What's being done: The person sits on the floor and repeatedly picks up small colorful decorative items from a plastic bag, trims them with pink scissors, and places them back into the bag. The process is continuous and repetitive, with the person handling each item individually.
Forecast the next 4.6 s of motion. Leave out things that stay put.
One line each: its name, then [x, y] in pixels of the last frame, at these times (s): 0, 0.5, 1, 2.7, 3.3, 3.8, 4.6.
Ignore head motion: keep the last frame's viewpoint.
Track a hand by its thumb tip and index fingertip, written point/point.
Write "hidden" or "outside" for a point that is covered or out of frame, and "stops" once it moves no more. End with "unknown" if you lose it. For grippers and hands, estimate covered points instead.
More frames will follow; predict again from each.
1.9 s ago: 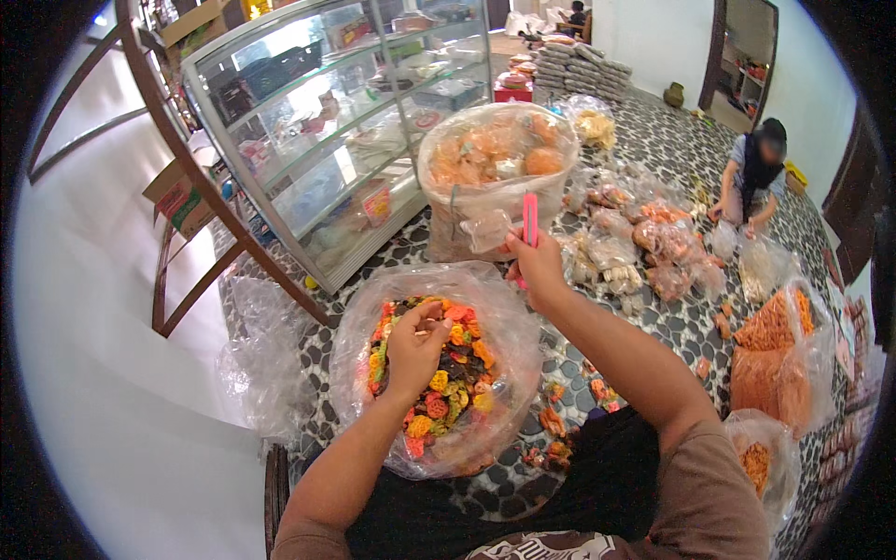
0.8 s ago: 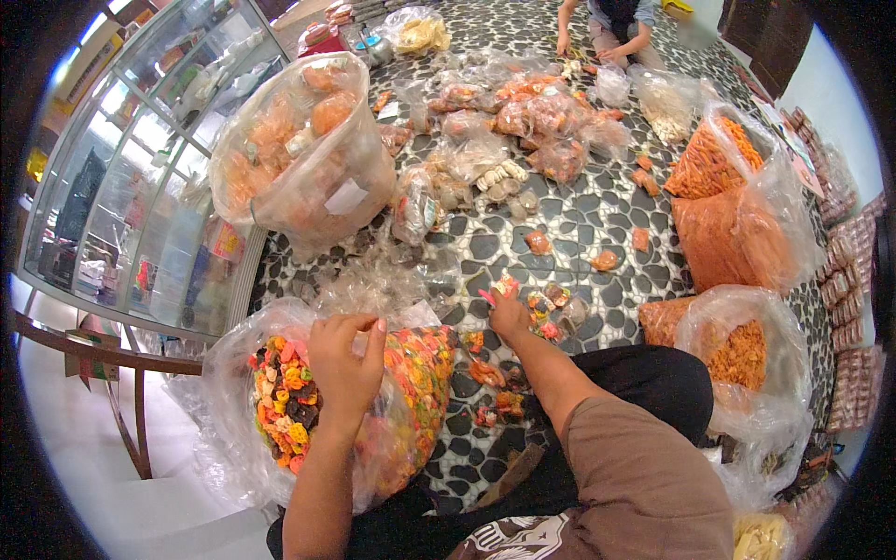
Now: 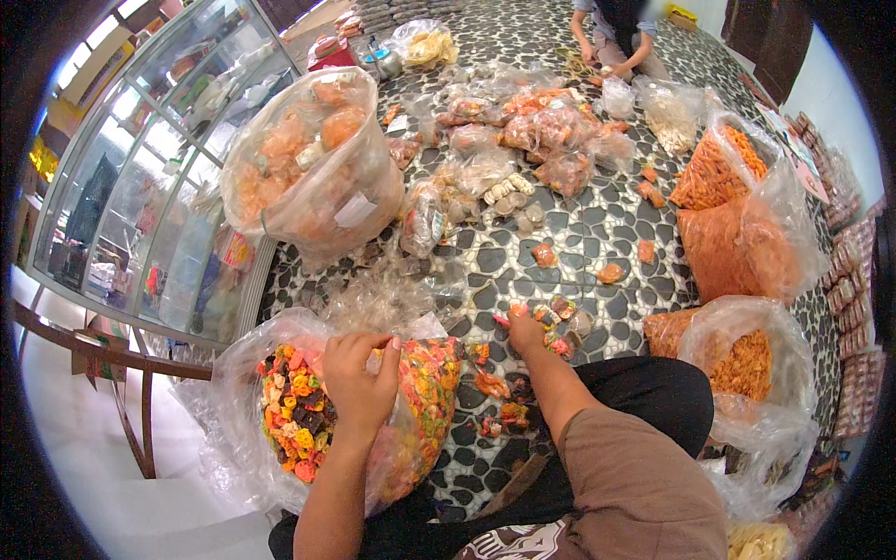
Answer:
pink cutter: [501, 321] [465, 271] [289, 318] [256, 390] [261, 382] [263, 380] [274, 357]
small clear packet of orange and pale crackers: [518, 311] [443, 282] [184, 420] [158, 438] [170, 432] [175, 433] [196, 442]
left hand: [394, 344]/[387, 342] [346, 344]/[344, 339] [255, 355]/[278, 346] [224, 384]/[238, 378] [247, 381]/[259, 370] [256, 382]/[267, 374] [280, 387]/[264, 382]
right hand: [514, 325]/[512, 317] [447, 278]/[456, 266] [276, 323]/[277, 321] [301, 403]/[256, 389] [275, 384]/[252, 361] [281, 378]/[266, 369] [290, 367]/[292, 356]

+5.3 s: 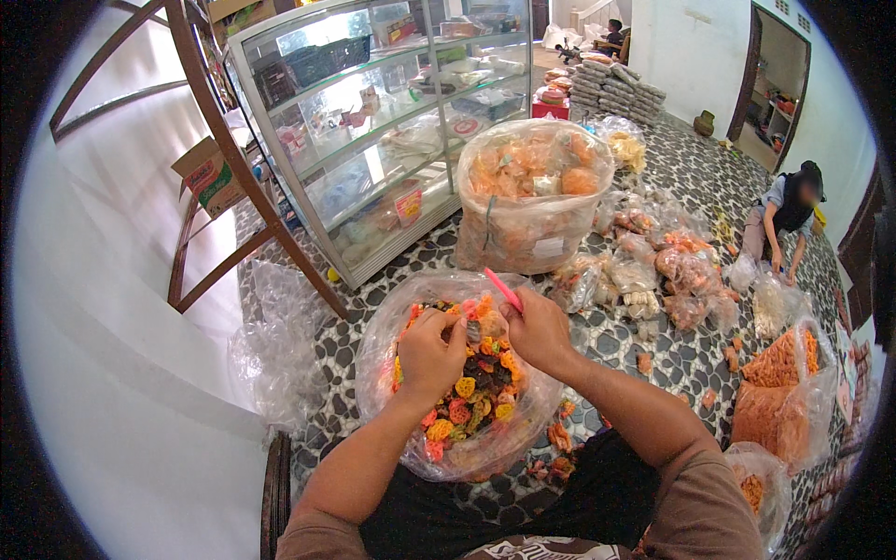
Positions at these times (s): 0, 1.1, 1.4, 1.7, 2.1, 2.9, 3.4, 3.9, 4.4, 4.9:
pink cutter: [504, 291] [502, 296] [503, 299] [496, 295] [495, 298] [500, 295] [494, 304] [484, 322] [487, 316] [536, 282]
small clear packet of orange and pale crackers: [483, 319] [470, 322] [475, 323] [475, 331] [474, 336] [467, 326] [460, 327] [459, 338] [459, 342] [502, 301]
left hand: [463, 321]/[457, 322] [448, 311]/[456, 311] [458, 320]/[463, 317] [464, 322]/[465, 326] [464, 324]/[459, 320] [446, 318]/[451, 316] [437, 315]/[433, 305] [446, 324]/[449, 320] stops
right hand: [504, 306]/[515, 307] [493, 311]/[500, 311] [492, 312]/[498, 311] [483, 312]/[480, 313] [480, 322]/[483, 326] [480, 321]/[482, 307] [482, 325]/[487, 320] [478, 338]/[482, 332] [480, 334]/[485, 326] [517, 301]/[520, 299]

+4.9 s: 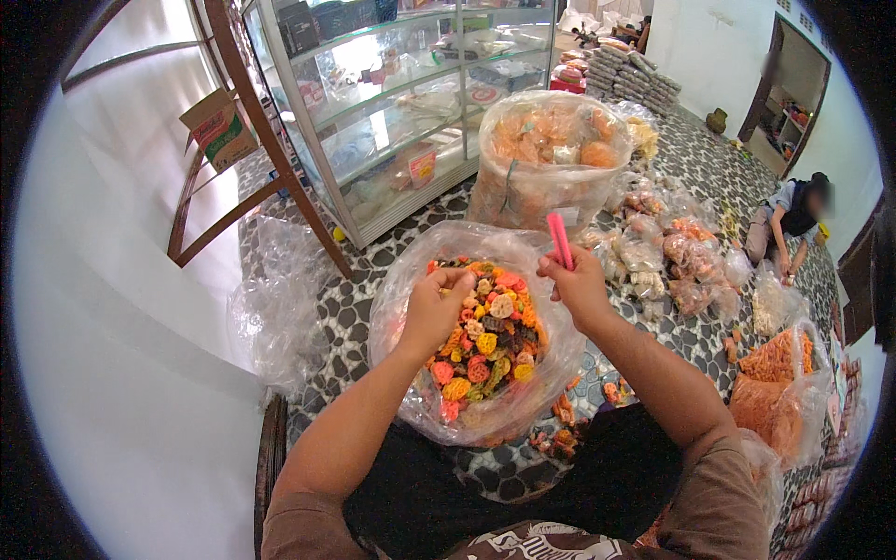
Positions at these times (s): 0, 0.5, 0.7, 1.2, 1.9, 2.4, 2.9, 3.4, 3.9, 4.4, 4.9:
pink cutter: [560, 242] [577, 232] [586, 299] [572, 376] [592, 353] [590, 238] [528, 232] [505, 244] [492, 246] [493, 271] [509, 254]
small clear packet of orange and pale crackers: [525, 259] [568, 221] hidden hidden hidden hidden hidden hidden hidden hidden hidden
small clear packet of orange and green crackers: [574, 381] [574, 381] [574, 381] [572, 376] [588, 357] [617, 234] [549, 245] [510, 226] [507, 232] [495, 238] [519, 253]
left hand: [469, 277]/[468, 280] [522, 301]/[511, 288] [528, 307]/[522, 296] [553, 320]/[550, 313] [551, 321]/[547, 314] [532, 282]/[521, 266] [488, 250]/[495, 266] [457, 243]/[463, 262] [455, 241]/[457, 262] [438, 236]/[448, 251] [468, 247]/[478, 265]
right hand: [541, 260]/[543, 259] [560, 240]/[556, 243] [573, 301]/[568, 307] [561, 383]/[576, 378] [574, 359]/[581, 360] [563, 255]/[570, 242] [511, 271]/[513, 256] [534, 273]/[517, 235] [519, 288]/[503, 247] [518, 308]/[500, 269] [508, 271]/[515, 250]

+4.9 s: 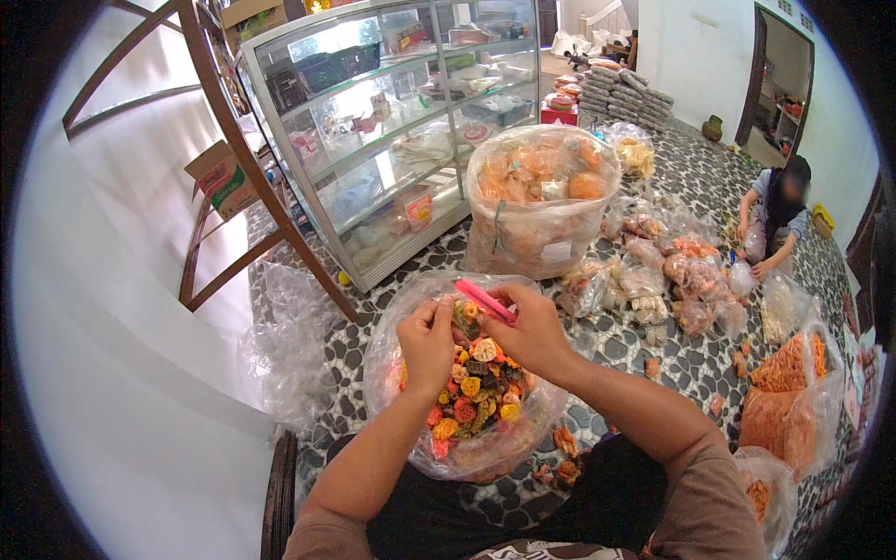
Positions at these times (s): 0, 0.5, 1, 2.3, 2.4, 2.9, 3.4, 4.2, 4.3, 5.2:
left hand: [447, 297]/[459, 312] [476, 310]/[455, 300] [474, 317]/[458, 304] [461, 309]/[450, 300] [453, 301]/[447, 297] [453, 306]/[457, 315] [458, 307]/[466, 315] [454, 315]/[458, 327] [456, 315]/[462, 325] [442, 308]/[457, 305]
right hand: [485, 318]/[493, 297] [486, 312]/[496, 304] [480, 324]/[493, 312] [480, 323]/[488, 310] [479, 323]/[487, 309] [479, 314]/[480, 307] [484, 313]/[483, 307] [481, 333]/[484, 324] [479, 333]/[480, 326] [483, 311]/[483, 309]

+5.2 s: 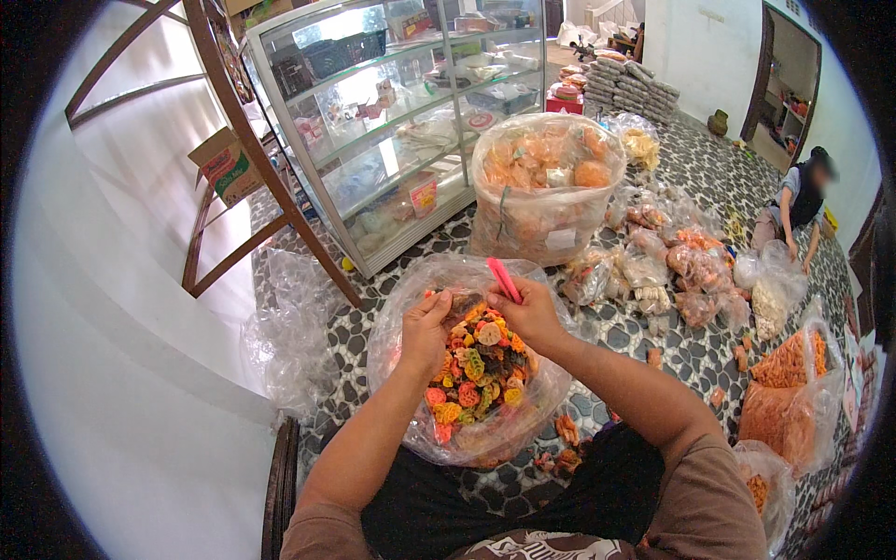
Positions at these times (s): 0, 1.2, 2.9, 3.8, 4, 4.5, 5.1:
pink cutter: [504, 280] [500, 298] [506, 289] [515, 292] [551, 259] [569, 277] [621, 397]
small clear packet of orange and green crackers: [468, 304] [469, 305] [474, 302] [469, 296] [512, 258] [545, 282] hidden
left hand: [448, 291]/[462, 289] [455, 297]/[461, 306] [452, 293]/[457, 296] [432, 285]/[440, 292] [462, 299]/[468, 311] [497, 326]/[490, 320] [521, 340]/[518, 337]
right hand: [488, 295]/[488, 294] [490, 306]/[491, 298] [495, 303]/[498, 297] [502, 300]/[506, 292] [527, 265]/[529, 269] [550, 283]/[547, 284] [614, 408]/[625, 401]

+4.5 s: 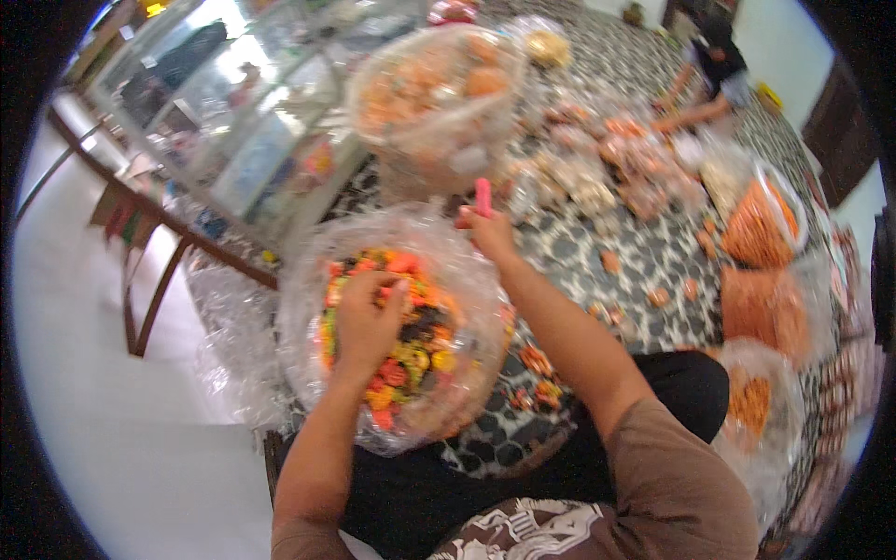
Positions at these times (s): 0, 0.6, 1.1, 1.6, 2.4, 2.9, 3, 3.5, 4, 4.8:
pink cutter: [483, 200] [585, 310] [588, 311] [540, 225] [383, 234] [335, 238] [331, 240] [335, 262] [374, 241] [355, 241]
small clear packet of multicolored crackers: hidden [603, 346] [584, 320] [515, 221] [351, 267] [314, 262] [313, 262] [306, 268] [312, 272] [340, 268]
left hand: [401, 286]/[392, 281] [432, 296]/[426, 294] [437, 303]/[432, 301] [426, 289]/[418, 280] [335, 250]/[356, 250] [312, 254]/[326, 249] [311, 255]/[323, 247] [292, 256]/[314, 253] [290, 262]/[314, 262] [354, 261]/[351, 248]
right hand: [462, 213]/[461, 215] [581, 323]/[590, 312] [584, 322]/[593, 321] [514, 235]/[518, 228] [376, 262]/[384, 245] [383, 259]/[344, 226] [382, 264]/[336, 230] [392, 294]/[344, 259] [380, 269]/[379, 244] [378, 252]/[377, 239]

